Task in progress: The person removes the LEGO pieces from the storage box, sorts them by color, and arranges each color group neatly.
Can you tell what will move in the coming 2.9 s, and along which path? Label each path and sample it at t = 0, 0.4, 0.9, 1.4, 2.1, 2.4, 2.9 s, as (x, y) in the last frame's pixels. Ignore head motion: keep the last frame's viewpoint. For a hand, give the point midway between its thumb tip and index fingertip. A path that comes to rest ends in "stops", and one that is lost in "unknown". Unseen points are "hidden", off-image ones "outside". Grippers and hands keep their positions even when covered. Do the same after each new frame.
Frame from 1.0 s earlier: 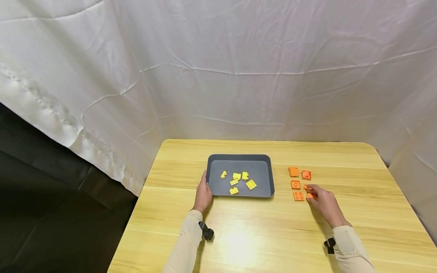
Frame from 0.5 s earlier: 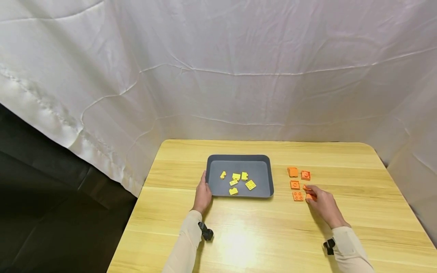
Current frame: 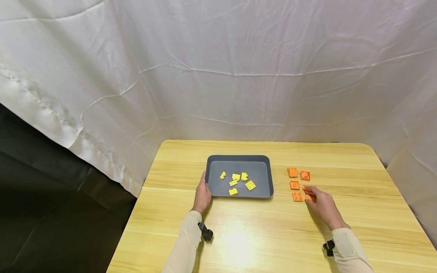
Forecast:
right hand: (306, 193) (307, 193) (306, 191) (304, 188) (295, 184) (286, 182) unknown

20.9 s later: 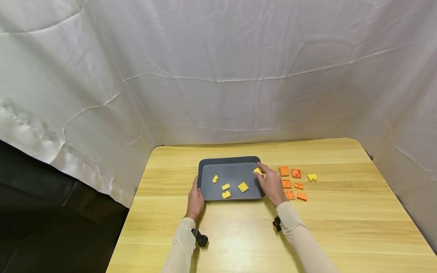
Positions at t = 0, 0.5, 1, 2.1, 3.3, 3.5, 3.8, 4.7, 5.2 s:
yellow LEGO brick: (257, 171) (278, 172) (292, 173) (327, 179) stops
right hand: (257, 168) (276, 169) (291, 171) (326, 177) (329, 173) (329, 172) (329, 172) (322, 169) (316, 169)

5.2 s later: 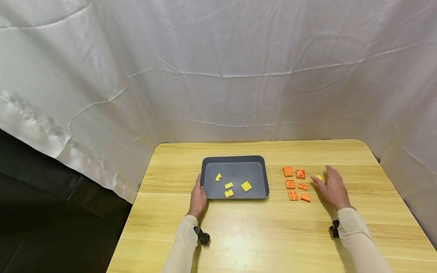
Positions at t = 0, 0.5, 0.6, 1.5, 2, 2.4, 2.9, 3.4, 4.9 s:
right hand: (321, 170) (308, 167) (305, 167) (277, 166) (261, 170) (250, 176) (244, 181) (243, 184) (244, 180)

